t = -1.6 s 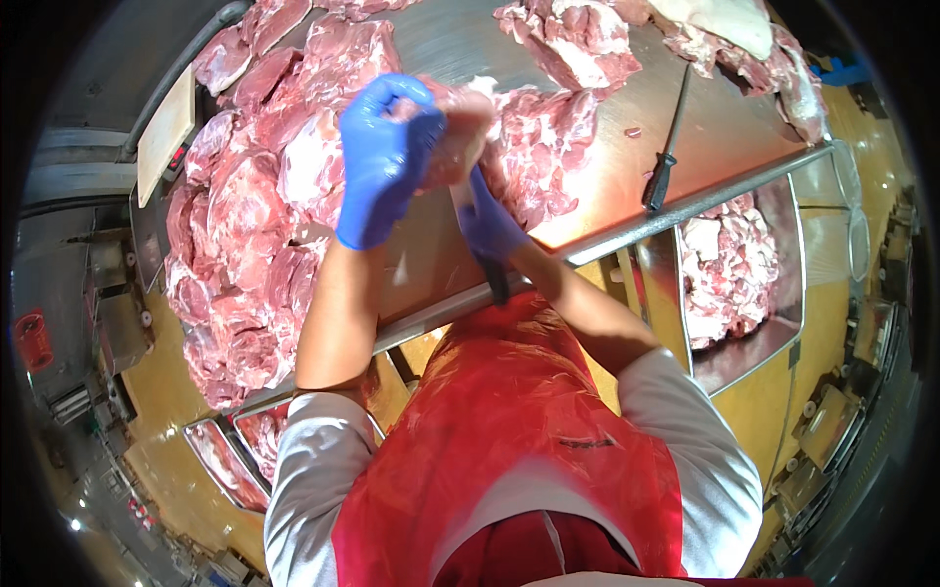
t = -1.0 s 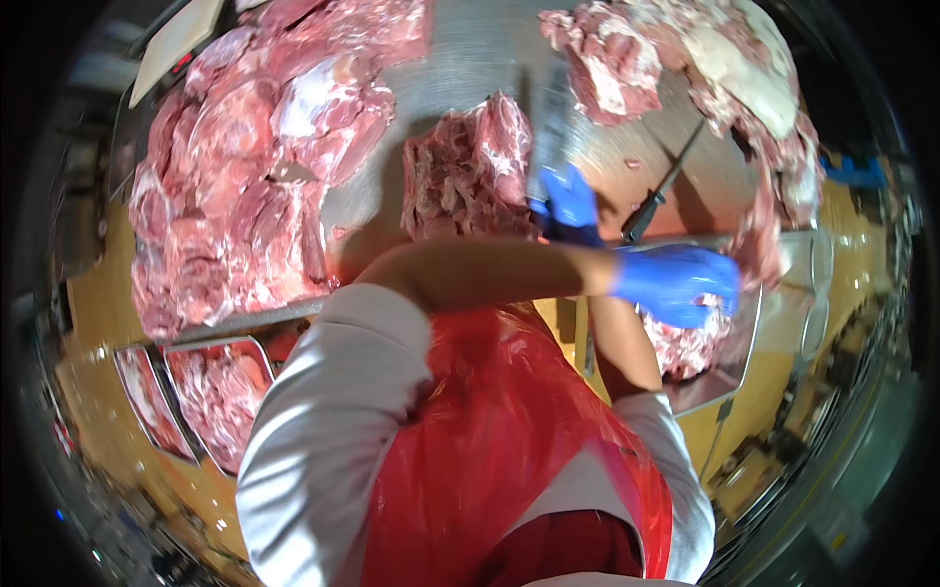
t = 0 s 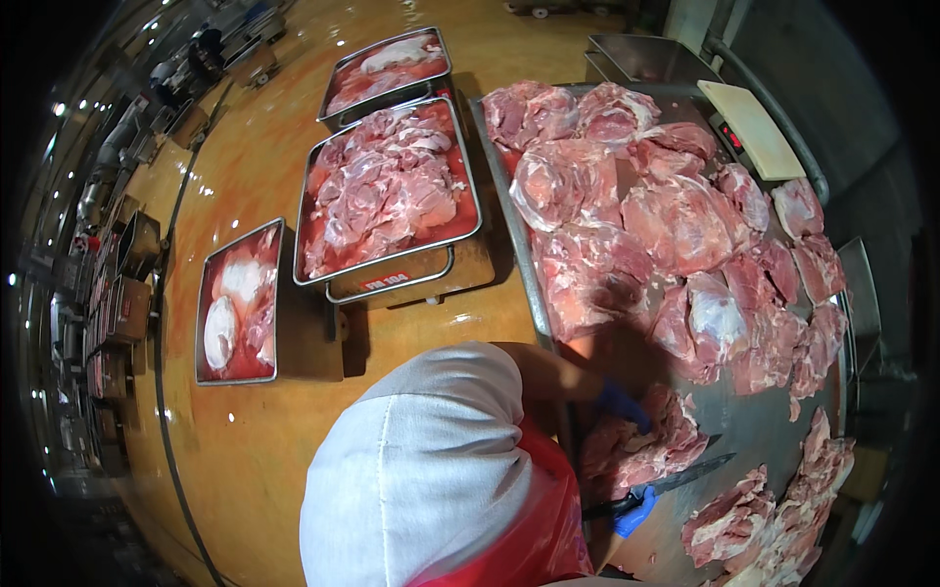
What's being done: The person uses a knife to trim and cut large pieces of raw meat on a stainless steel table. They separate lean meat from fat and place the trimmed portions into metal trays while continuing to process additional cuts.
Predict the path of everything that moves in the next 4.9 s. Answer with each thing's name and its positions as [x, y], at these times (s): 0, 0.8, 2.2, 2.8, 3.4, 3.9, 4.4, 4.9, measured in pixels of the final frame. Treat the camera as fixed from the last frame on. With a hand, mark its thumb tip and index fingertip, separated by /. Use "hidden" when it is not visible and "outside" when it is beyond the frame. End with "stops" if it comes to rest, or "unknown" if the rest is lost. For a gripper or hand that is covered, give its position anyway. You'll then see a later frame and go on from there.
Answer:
large black-handled knife: [656, 486] [676, 380] [641, 570] [692, 549] [694, 556] [691, 558] [691, 547] [686, 564]
large ragged cut of meat: [646, 440] [618, 382] [661, 416] stops
round fat-marbled cut of meat: [730, 521] [730, 521] [730, 521] [710, 509] [697, 528] [696, 529] [711, 522] [700, 520]
left hand: [642, 430]/[644, 433] [620, 348]/[624, 308] [700, 535]/[728, 536] [727, 488]/[734, 478] [695, 515]/[715, 504] [691, 523]/[719, 519] [714, 506]/[732, 501] [669, 497]/[685, 485]
right hand: [654, 487]/[650, 489] [634, 421]/[646, 402] [637, 562]/[639, 558] [685, 544]/[688, 542] [692, 552]/[690, 554] [686, 555]/[682, 553] [686, 545]/[683, 539] [684, 559]/[677, 560]

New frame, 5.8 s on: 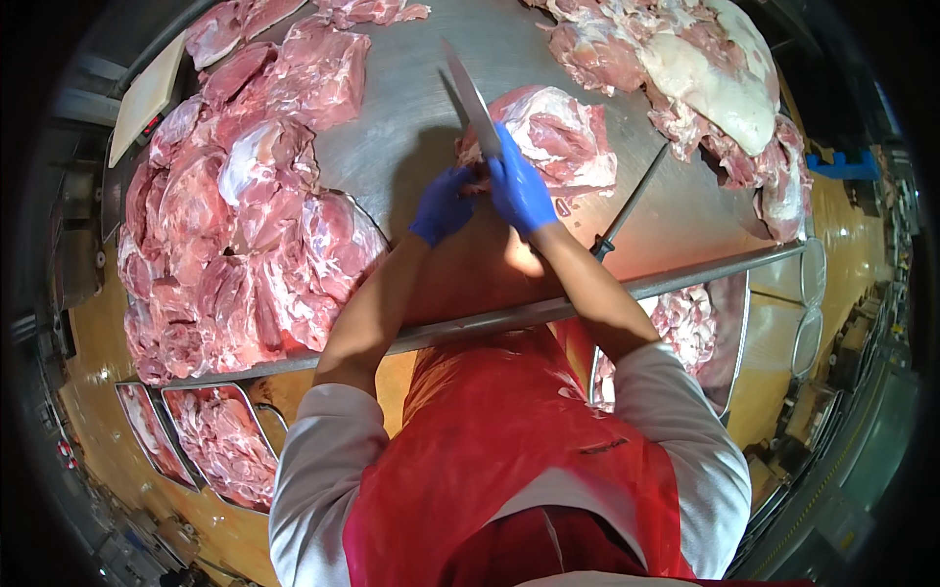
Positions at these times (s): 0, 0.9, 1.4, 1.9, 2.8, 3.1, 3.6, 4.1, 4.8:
large black-handled knife: [486, 135] [511, 250] [456, 130] [464, 147] [478, 199] [449, 154] [569, 219] [721, 312] [684, 278]
round fat-marbled cut of meat: [546, 139] [528, 159] [537, 158] [522, 156] [533, 158] stops
small fatty meat scrap: hidden [457, 189] [454, 174] [438, 176] [411, 236] [411, 236] [411, 236] [411, 236] hidden
small meat trimming: hidden hidden hidden hidden [436, 164] [429, 174] [417, 183] hidden hidden
left hand: [477, 186]/[477, 180] [443, 163]/[442, 161] [455, 178]/[445, 167] [426, 149]/[422, 152] [428, 165]/[419, 167] [432, 166]/[423, 164] [449, 217]/[439, 195] [625, 251]/[625, 233] [525, 255]/[530, 227]
right hand: [495, 162]/[503, 128] [536, 298]/[528, 254] [464, 181]/[469, 129] [476, 190]/[477, 146] [486, 222]/[476, 186] [456, 176]/[463, 138] [571, 250]/[588, 211] [705, 326]/[727, 313] [668, 301]/[696, 283]

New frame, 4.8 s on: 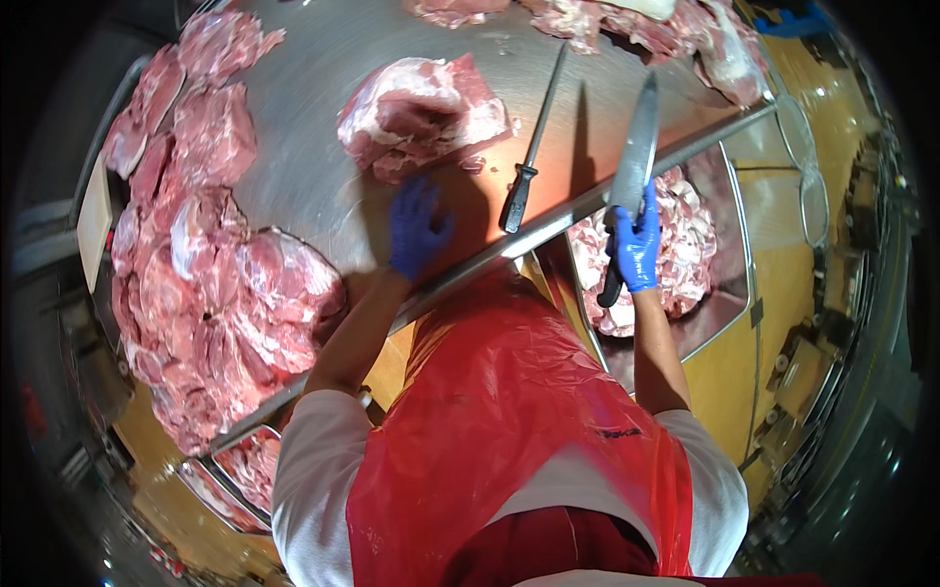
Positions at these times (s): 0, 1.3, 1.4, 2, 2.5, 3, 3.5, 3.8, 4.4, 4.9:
large black-handled knife: [630, 179] [676, 263] [684, 285] [679, 247] [633, 222] [701, 356] [665, 298] [655, 196] [463, 311] [390, 330]
black-handled honing steel: [533, 147] [533, 147] [533, 147] [533, 147] [533, 147] [533, 147] [614, 140] [586, 251] [334, 468] [351, 468]
left hand: [450, 215]/[440, 187] [629, 216]/[636, 214] [672, 247]/[678, 246] [382, 293]/[385, 254] [444, 307]/[444, 272] [666, 226]/[683, 207] [632, 190]/[649, 187] [653, 294]/[639, 308] [422, 474]/[382, 481] [436, 459]/[408, 466]
right hand: [619, 210]/[647, 181] [666, 282]/[688, 266] [673, 300]/[692, 289] [663, 264]/[685, 251] [623, 243]/[644, 220] [684, 360]/[709, 358] [647, 310]/[637, 324] [619, 238]/[615, 250] [475, 324]/[478, 285] [400, 350]/[434, 325]

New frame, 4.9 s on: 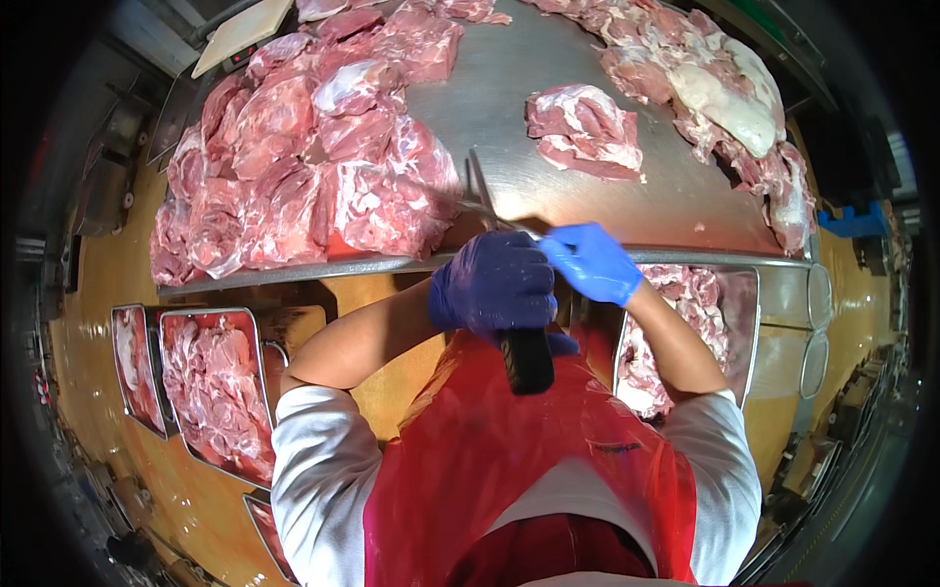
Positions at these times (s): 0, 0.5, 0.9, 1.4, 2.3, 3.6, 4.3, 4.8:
large black-handled knife: [529, 232] [630, 232] [739, 318] [734, 343] [595, 138] hidden [585, 160] [525, 131]
black-handled honing steel: [502, 264] [556, 223] [727, 275] [735, 233] stops
round fat-marbled cut of meat: [585, 132] [585, 132] [585, 132] [585, 132] [537, 122] [445, 99] stops
left hand: [549, 334]/[543, 308] [594, 312]/[580, 284] [687, 308]/[700, 310] [715, 244]/[722, 245] [518, 90]/[522, 85] [532, 132]/[531, 114] [454, 146]/[444, 136] [358, 193]/[336, 180]
right hand: [539, 244]/[556, 256] [646, 260]/[668, 279] [732, 335]/[708, 356] [728, 357]/[699, 366] [588, 136]/[576, 155] unknown

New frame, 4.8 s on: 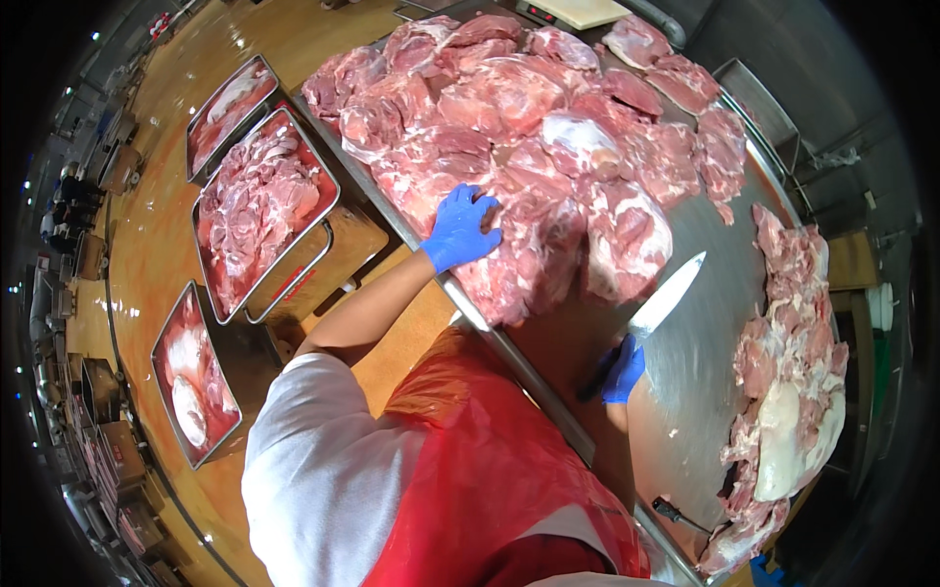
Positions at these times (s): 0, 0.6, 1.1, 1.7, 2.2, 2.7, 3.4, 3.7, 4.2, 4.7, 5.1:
large black-handled knife: [646, 320] [608, 205] [653, 226] [640, 303] [653, 316] [656, 319] [654, 314] [658, 313] [651, 309] [658, 314] [651, 378]
round fat-marbled cut of meat: [627, 239] [631, 237] [611, 278] [570, 337] [585, 330] stops
oval meat piece with pale membrane: [561, 48] [561, 48] [561, 48] [561, 48] [578, 56] [584, 60] [608, 73] [655, 83] stops
dark red oval meat piece: [632, 91] [632, 91] [632, 91] [632, 91] [632, 91] [632, 91] [632, 91] [687, 113] [704, 135] stops
flat tapered meat slice: hidden hidden hidden hidden hidden [541, 67] [579, 98] [603, 100] [610, 96] stops
lean red meat slice: [605, 112] [605, 112] [605, 112] [605, 112] [605, 112] [605, 112] [605, 112] [658, 126] [675, 146] stops
flat squarish meat slab: [661, 161] [661, 161] [661, 161] [661, 161] [661, 161] [661, 161] [661, 161] [661, 161] [661, 161] [661, 161] [669, 212]
left hand: [500, 232]/[497, 204] [426, 136]/[420, 126] [432, 139]/[429, 130] [554, 231]/[567, 214] [576, 69]/[567, 33] [618, 104]/[628, 74] [597, 86]/[576, 56] [636, 96]/[619, 73] [505, 51]/[507, 45] [633, 173]/[655, 154] [677, 230]/[691, 207]
right hand: [630, 336]/[618, 338] [598, 222]/[604, 225] [651, 230]/[663, 239] [632, 313]/[629, 311] [637, 324]/[633, 326] [637, 325]/[635, 326] [633, 318]/[631, 320] [641, 318]/[630, 324] [638, 312]/[632, 321] [642, 320]/[637, 321] [636, 386]/[630, 380]

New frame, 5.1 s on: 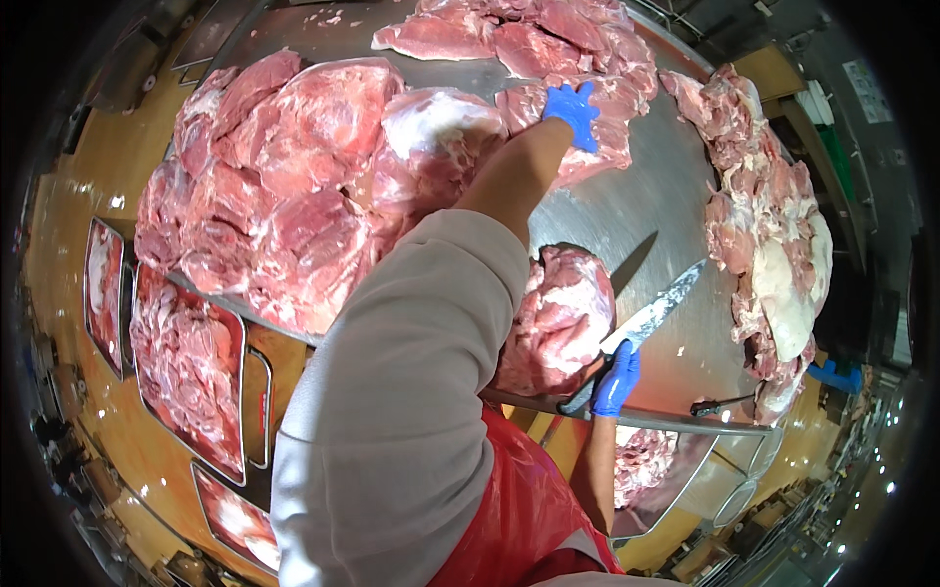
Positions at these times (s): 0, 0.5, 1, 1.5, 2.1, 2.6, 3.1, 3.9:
large black-handled knife: [639, 327] [634, 308] [621, 303] [623, 308] [618, 307] [619, 310] [613, 312] [629, 342]
flat squarish meat slab: [573, 129] [572, 204] [562, 184] stops
left hand: [594, 151]/[597, 115] [579, 231]/[566, 208] [465, 337]/[451, 295] [269, 240]/[230, 222] [257, 239]/[226, 216] [256, 233]/[229, 212] [352, 137]/[328, 116] [401, 178]/[384, 166]
right hand: [627, 344]/[618, 337] [628, 322]/[614, 322] [611, 316]/[599, 315] [614, 312]/[603, 312] [619, 309]/[607, 307] [620, 311]/[606, 311] [614, 318]/[601, 319] [625, 349]/[610, 347]

